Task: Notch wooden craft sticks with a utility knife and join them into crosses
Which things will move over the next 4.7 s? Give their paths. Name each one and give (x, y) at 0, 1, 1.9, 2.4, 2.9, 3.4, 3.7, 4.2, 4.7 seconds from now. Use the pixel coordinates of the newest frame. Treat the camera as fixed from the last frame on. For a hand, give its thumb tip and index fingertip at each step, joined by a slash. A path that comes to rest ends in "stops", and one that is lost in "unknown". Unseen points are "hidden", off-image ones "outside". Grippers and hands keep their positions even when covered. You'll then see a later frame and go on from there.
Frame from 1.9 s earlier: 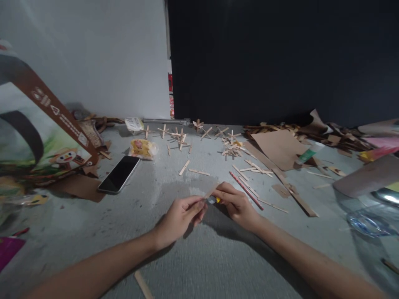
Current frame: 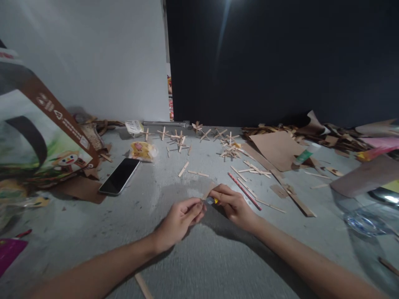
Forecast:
wooden craft stick: (208, 193) (207, 192) (211, 195) (212, 195) (211, 195) (209, 194) (210, 195) (207, 191) (200, 185)
left hand: (206, 203)/(204, 215) (204, 198)/(203, 210) (206, 205)/(205, 217) (205, 206)/(205, 219) (206, 205)/(205, 219) (206, 204)/(205, 216) (206, 205)/(205, 217) (204, 201)/(205, 212) (200, 194)/(201, 205)

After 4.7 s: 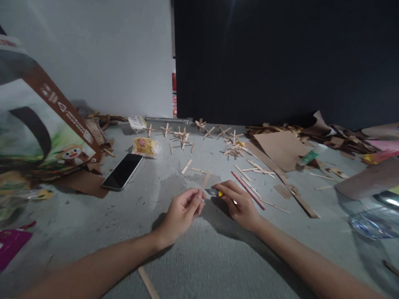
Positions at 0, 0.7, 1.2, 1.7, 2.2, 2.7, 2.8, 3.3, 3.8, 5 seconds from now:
wooden craft stick: (204, 183) (206, 184) (211, 185) (212, 186) (212, 188) (212, 188) (212, 187) (205, 181) (196, 186) (208, 194)
left hand: (205, 191)/(204, 202) (206, 194)/(204, 194) (207, 194)/(205, 201) (209, 196)/(204, 209) (208, 198)/(203, 213) (210, 200)/(205, 214) (210, 199)/(205, 213) (206, 192)/(204, 198) (207, 194)/(199, 199) (209, 193)/(205, 199)
right hand: (224, 193)/(210, 189) (223, 194)/(208, 191) (224, 194)/(210, 192) (223, 195)/(208, 193) (222, 195)/(205, 193) (223, 195)/(205, 193) (223, 195)/(206, 192) (226, 191)/(213, 185) (214, 200)/(208, 194) (224, 202)/(209, 195)

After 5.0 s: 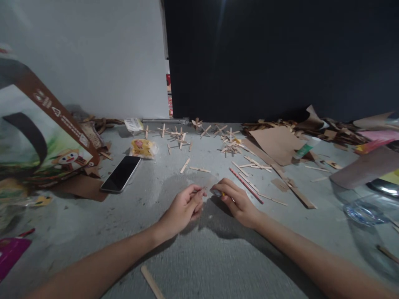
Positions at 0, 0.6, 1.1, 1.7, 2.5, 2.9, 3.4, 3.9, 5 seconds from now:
left hand: (208, 190)/(204, 197) (207, 192)/(204, 201) (207, 192)/(205, 201) (206, 194)/(207, 205) (207, 196)/(207, 207) (208, 195)/(206, 207) (208, 196)/(205, 208) (209, 197)/(209, 207) (208, 197)/(209, 207)
right hand: (223, 198)/(208, 192) (219, 198)/(203, 194) (219, 198)/(204, 194) (217, 197)/(204, 199) (217, 197)/(205, 201) (216, 196)/(204, 199) (217, 195)/(206, 199) stops

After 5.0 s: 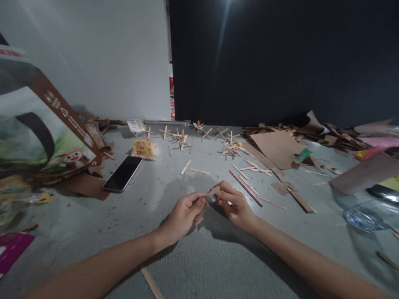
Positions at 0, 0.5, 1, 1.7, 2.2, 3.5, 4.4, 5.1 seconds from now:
wooden craft stick: (213, 192) (213, 192) (212, 190) (211, 191) (212, 190) (209, 191) (210, 190) (202, 190)
left hand: (208, 198)/(208, 208) (207, 198)/(208, 208) (207, 198)/(207, 207) (206, 197)/(206, 207) (207, 198)/(207, 208) (206, 197)/(205, 207) (207, 198)/(205, 208) (203, 191)/(201, 203)
right hand: (217, 196)/(207, 203) (216, 196)/(206, 201) (215, 196)/(204, 200) (215, 198)/(203, 199) (215, 199)/(203, 201) (216, 199)/(202, 195) (215, 199)/(201, 197) (217, 196)/(205, 192)

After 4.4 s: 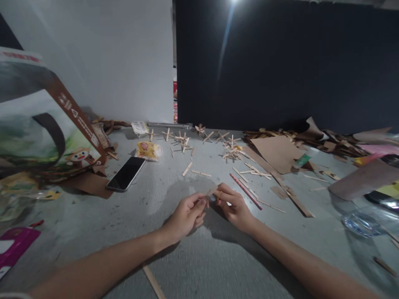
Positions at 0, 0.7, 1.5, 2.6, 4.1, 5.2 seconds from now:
wooden craft stick: (211, 191) (203, 191) (183, 170) (191, 195) (195, 179) (197, 178)
wooden craft stick: (202, 174) (202, 174) (202, 174) (202, 167) (200, 164) (198, 168)
left hand: (208, 198)/(206, 208) (204, 192)/(202, 203) (186, 176)/(180, 182) (184, 170)/(183, 170) (195, 185)/(193, 195) (200, 182)/(194, 192)
right hand: (215, 200)/(202, 197) (218, 197)/(206, 193) (207, 183)/(205, 184) (208, 170)/(205, 173) (208, 167)/(203, 172) (207, 174)/(198, 172)

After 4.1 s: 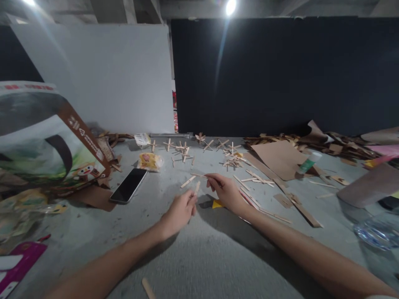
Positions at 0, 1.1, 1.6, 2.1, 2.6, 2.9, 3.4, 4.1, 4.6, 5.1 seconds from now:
wooden craft stick: (197, 189) (198, 188) (196, 188) (198, 192) (195, 187) (195, 185) (195, 189) (187, 183) (188, 184) (190, 188)
wooden craft stick: (199, 175) (197, 180) (198, 180) (198, 184) (193, 191) (192, 189) (186, 184) hidden hidden hidden
wooden craft stick: (188, 181) (188, 181) (188, 181) (188, 181) (188, 181) (188, 181) (188, 181) (193, 175) (190, 166) (179, 182)
left hand: (197, 196)/(195, 206) (200, 192)/(196, 203) (198, 192)/(194, 202) (200, 195)/(196, 205) (197, 189)/(194, 200) (197, 190)/(195, 197) (191, 186)/(190, 186) (185, 183)/(180, 182) (185, 186)/(183, 184) (185, 189)/(186, 187)
right hand: (208, 177)/(204, 182) (207, 184)/(199, 182) (208, 187)/(198, 184) (213, 186)/(201, 187) (207, 200)/(191, 194) (204, 197)/(191, 190) (199, 191)/(196, 195) (192, 182)/(191, 181) (193, 168)/(199, 171) (186, 178)/(189, 183)

